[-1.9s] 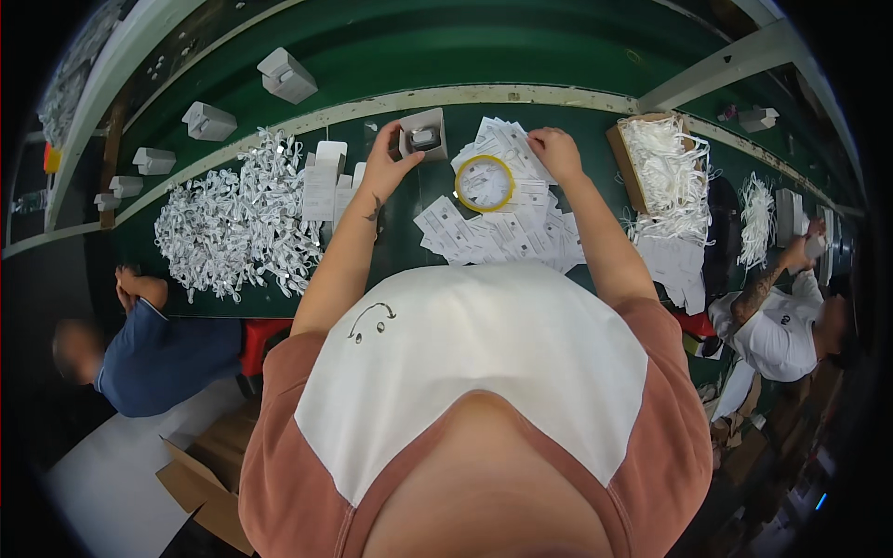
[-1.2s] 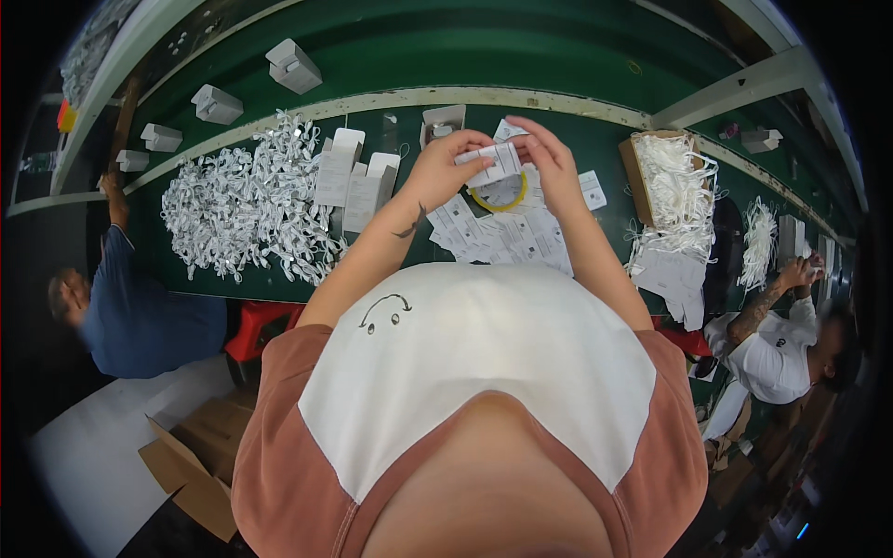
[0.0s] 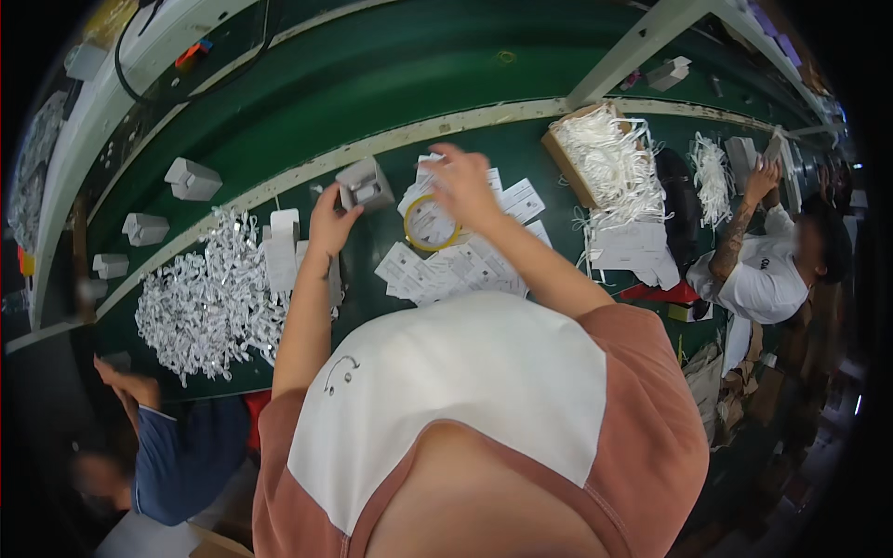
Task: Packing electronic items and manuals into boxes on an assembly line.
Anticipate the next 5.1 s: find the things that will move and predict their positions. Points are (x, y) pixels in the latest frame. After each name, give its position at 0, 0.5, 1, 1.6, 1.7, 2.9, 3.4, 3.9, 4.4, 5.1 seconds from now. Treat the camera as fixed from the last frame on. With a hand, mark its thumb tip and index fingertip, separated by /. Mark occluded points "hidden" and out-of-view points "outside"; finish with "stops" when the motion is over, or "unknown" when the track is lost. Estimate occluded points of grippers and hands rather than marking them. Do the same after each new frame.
small white carton: (364, 186) (320, 114) (165, 208) stops
small white carton: (315, 268) (315, 268) (315, 268) (334, 261) (328, 260) (364, 238) (380, 259) (342, 218) (340, 226) (340, 226)
gray and magenta handheld fan: (366, 191) (318, 116) hidden hidden hidden hidden hidden hidden hidden hidden
gray and magenta handheld fan: hidden hidden hidden hidden hidden (473, 176) (376, 249) (350, 206) (349, 221) (349, 221)
white instruction leaflet: hidden hidden hidden hidden hidden (509, 232) (509, 232) (511, 203) (540, 205) (381, 253)
left hand: (356, 207)/(338, 180) (323, 129)/(306, 113) (311, 256)/(278, 245) (334, 278)/(299, 250) (330, 278)/(291, 255) (368, 256)/(351, 222) (392, 276)/(375, 233) (355, 225)/(336, 202) (322, 231)/(297, 218) (360, 255)/(361, 236)
right hand: (438, 190)/(427, 167) (518, 214)/(510, 188) (517, 195)/(513, 177) (603, 86)/(605, 77) (595, 83)/(596, 75) (513, 190)/(517, 142) (400, 255)/(385, 246) (519, 209)/(506, 187) (528, 201)/(531, 188) (401, 239)/(387, 219)

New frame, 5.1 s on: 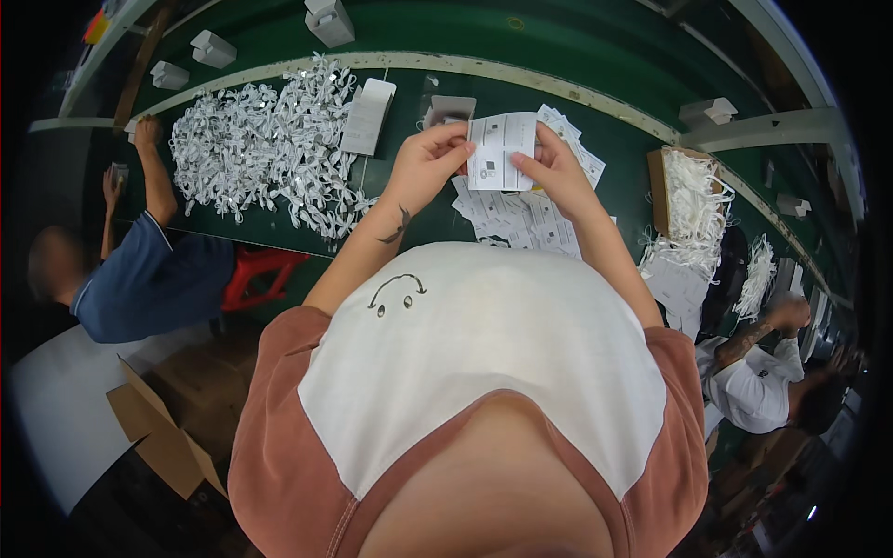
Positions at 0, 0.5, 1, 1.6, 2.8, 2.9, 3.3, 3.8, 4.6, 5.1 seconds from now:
small white carton: (449, 114) (449, 114) (465, 131) (481, 126) (489, 111) (496, 103) (534, 54) (395, 1) stops
small white carton: (707, 113) (707, 113) (707, 113) (707, 113) (707, 113) (707, 113) (707, 113) (707, 113) (611, 62) (532, 86)
gray and magenta handheld fan: (446, 125) (446, 125) hidden hidden hidden hidden (525, 66) (493, 16) hidden hidden
gray and magenta handheld fan: hidden hidden hidden (694, 78) (694, 78) (694, 78) (694, 78) (671, 78) (598, 72) (530, 88)
white instruction leaflet: (501, 152) (478, 123) (458, 117) (474, 135) hidden hidden hidden hidden hidden hidden
left hand: (470, 147)/(478, 131) (417, 136)/(404, 96) (457, 155)/(451, 118) (474, 158)/(464, 122) (470, 152)/(467, 114) (477, 138)/(474, 101) (510, 83)/(509, 52) (510, 41)/outside (563, 101)/(565, 67) (499, 108)/(493, 75)
right hand: (515, 154)/(508, 132) (497, 129)/(489, 111) (475, 125)/(460, 111) (478, 142)/(475, 132) (475, 151)/(483, 136) (494, 130)/(494, 112) (599, 79)/(599, 68) (655, 84)/(652, 64) (593, 87)/(610, 75) (570, 143)/(576, 144)

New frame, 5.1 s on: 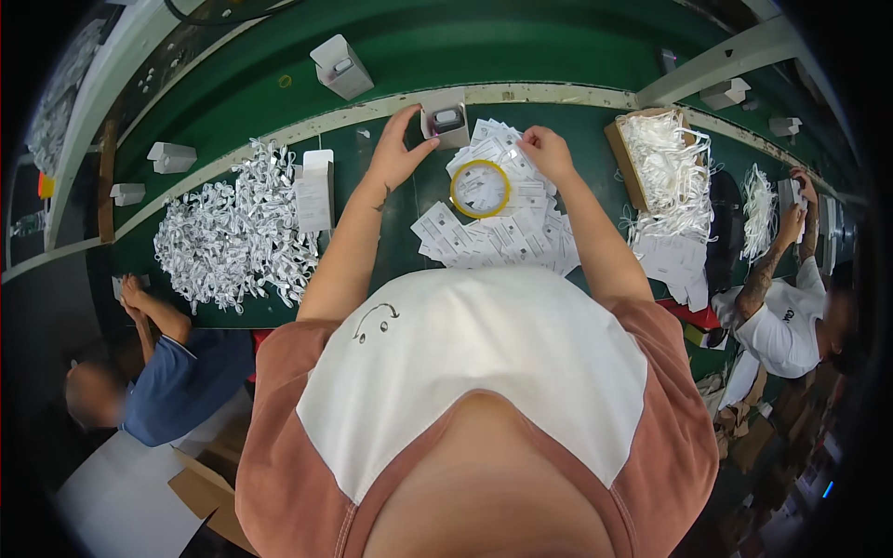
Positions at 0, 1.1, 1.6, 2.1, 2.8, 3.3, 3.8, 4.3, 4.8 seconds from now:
small white carton: (445, 119) (441, 132) (438, 106) (398, 56) (352, 70) stops
small white carton: (724, 93) (724, 93) (724, 93) (724, 93) (698, 47) (463, 40) (429, 185) (397, 170) (394, 163)
gray and magenta handheld fan: (446, 119) (441, 128) (440, 106) (402, 47) hidden hidden hidden hidden hidden
gray and magenta handheld fan: (668, 61) (668, 61) (668, 61) (620, 51) (674, 39) (450, 75) (439, 183) (401, 172) (392, 171)
left hand: (431, 142)/(415, 109) (450, 153)/(448, 133) (433, 128)/(431, 123) (400, 79)/(398, 67) (404, 132)/(404, 119) (470, 128)/(444, 73) (439, 196)/(436, 154) (406, 186)/(396, 148) (382, 201)/(368, 171)
right hand: (520, 144)/(527, 144) (465, 115)/(452, 105) (473, 110)/(462, 89) (605, 73)/(628, 62) (654, 40)/(679, 51) (468, 118)/(485, 84) (479, 165)/(461, 128) (521, 171)/(528, 155) (531, 169)/(535, 163)

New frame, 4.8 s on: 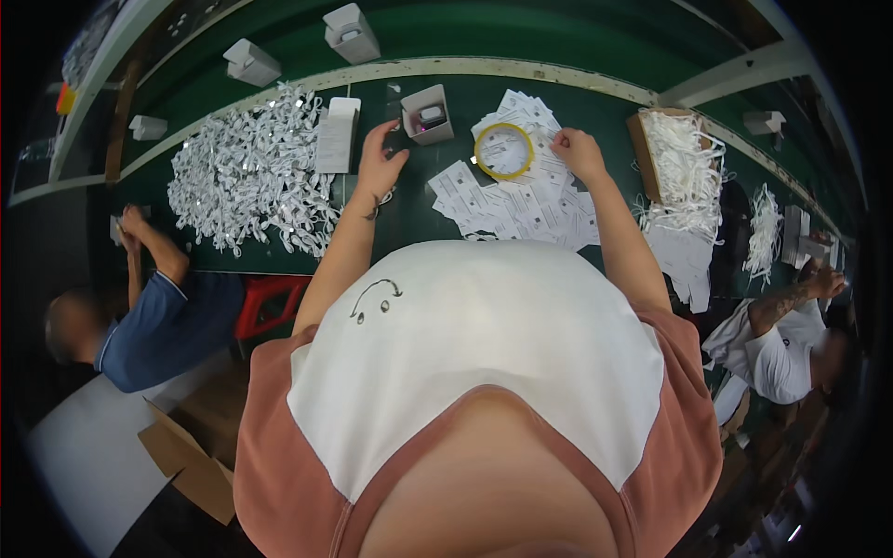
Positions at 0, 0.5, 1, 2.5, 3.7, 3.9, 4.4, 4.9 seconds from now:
small white carton: (427, 114) (427, 114) (427, 114) (427, 114) (427, 114) (434, 105) (430, 30) (400, 27)
gray and magenta handheld fan: (430, 116) (430, 116) (430, 116) (430, 116) (430, 116) (435, 111) (430, 36) hidden
white instruction leaflet: (550, 146) (527, 137) (545, 144) hidden hidden hidden hidden hidden
white instruction leaflet: hidden hidden (441, 147) (446, 188) hidden hidden hidden hidden
white instruction leaflet: hidden hidden hidden hidden (564, 123) (579, 135) (602, 103) (591, 87)
left hand: (405, 154)/(397, 123) (478, 125)/(482, 116) (447, 124)/(462, 137) (446, 173)/(442, 165) (424, 146)/(392, 103) (439, 131)/(420, 95) (429, 52)/(409, 29) (406, 181)/(410, 177)
right hand: (554, 149)/(558, 145) (548, 135)/(543, 124) (562, 144)/(546, 130) (474, 125)/(457, 104) (569, 129)/(564, 121) (586, 133)/(580, 126) (614, 91)/(613, 87) (602, 72)/(607, 60)

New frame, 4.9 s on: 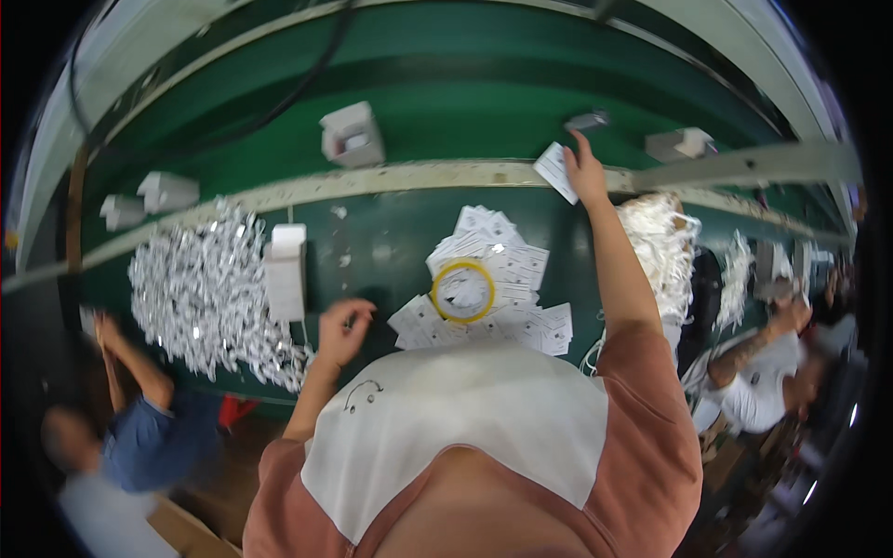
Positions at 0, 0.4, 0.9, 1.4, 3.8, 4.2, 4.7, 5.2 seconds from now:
small white carton: (679, 144) (679, 144) (679, 144) (679, 144) (679, 144) (679, 144) (480, 154) (435, 189)
gray and magenta handheld fan: (587, 121) (587, 121) (587, 121) (587, 121) (456, 153) (463, 121) (464, 233) (430, 276)
white instruction leaflet: (557, 172) (560, 168) (551, 163) (547, 162) (405, 200) (403, 201) (415, 179) (436, 177)
left hand: (364, 315)/(367, 311) (376, 433)/(383, 430) (413, 391)/(419, 390) (439, 327)/(445, 324) (393, 203)/(371, 182) (389, 195)/(367, 171) (435, 218)/(405, 190) (443, 229)/(426, 192)
right hand: (570, 152)/(575, 136) (570, 153)/(574, 150) (563, 156)/(570, 155) (557, 153)/(563, 153) (473, 171)/(455, 148) (467, 125)/(471, 102) (489, 220)/(466, 205) (440, 250)/(443, 230)

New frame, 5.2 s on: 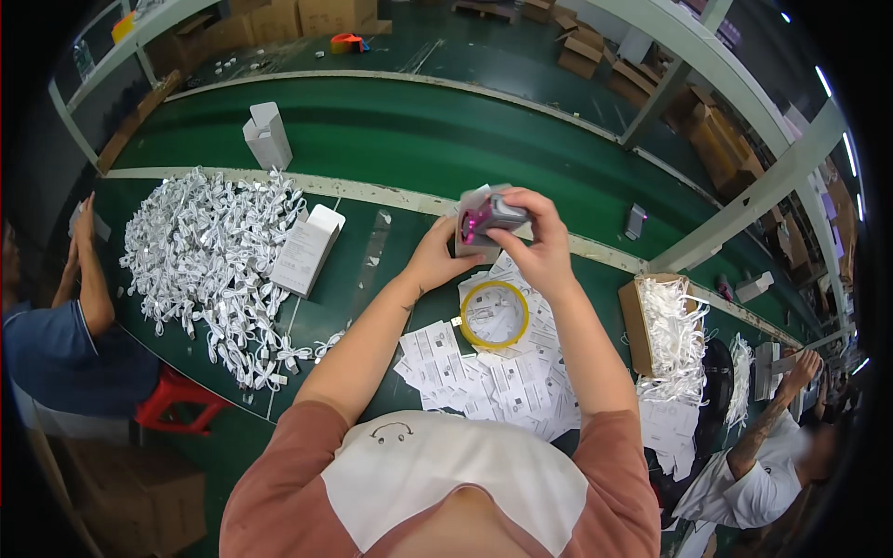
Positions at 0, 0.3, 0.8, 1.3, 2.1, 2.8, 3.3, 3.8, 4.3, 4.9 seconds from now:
small white carton: (479, 225) (476, 233) (474, 225) (471, 225) (499, 236) (490, 239) (463, 173) (450, 144) (418, 141) (418, 141)
small white carton: (691, 237) (691, 237) (691, 237) (691, 237) (691, 237) (691, 237) (691, 237) (691, 237) (656, 199) (507, 188)
gray and magenta handheld fan: (495, 216) (474, 237) (470, 232) (467, 227) hidden hidden (452, 174) hidden hidden hidden
gray and magenta handheld fan: (636, 222) (636, 222) (636, 222) (636, 222) (636, 222) (636, 222) (586, 185) (558, 183) (605, 225) (517, 215)
white instruction leaflet: (486, 206) (495, 210) (510, 217) (508, 209) (492, 227) hidden hidden hidden hidden hidden
left hand: (479, 261)/(472, 220) (469, 267)/(469, 225) (468, 262)/(461, 217) (468, 257)/(459, 221) (483, 272)/(480, 229) (477, 271)/(476, 232) (450, 203)/(442, 171) (433, 172)/(423, 146) (485, 223)/(486, 202) (493, 240)/(486, 200)
right hand: (492, 236)/(506, 200) (508, 213)/(509, 194) (519, 214)/(515, 203) (515, 214)/(519, 205) (504, 238)/(499, 220) (480, 259)/(480, 239) (525, 204)/(532, 180) (545, 205)/(557, 195) (611, 206)/(619, 203) (534, 203)/(542, 188)

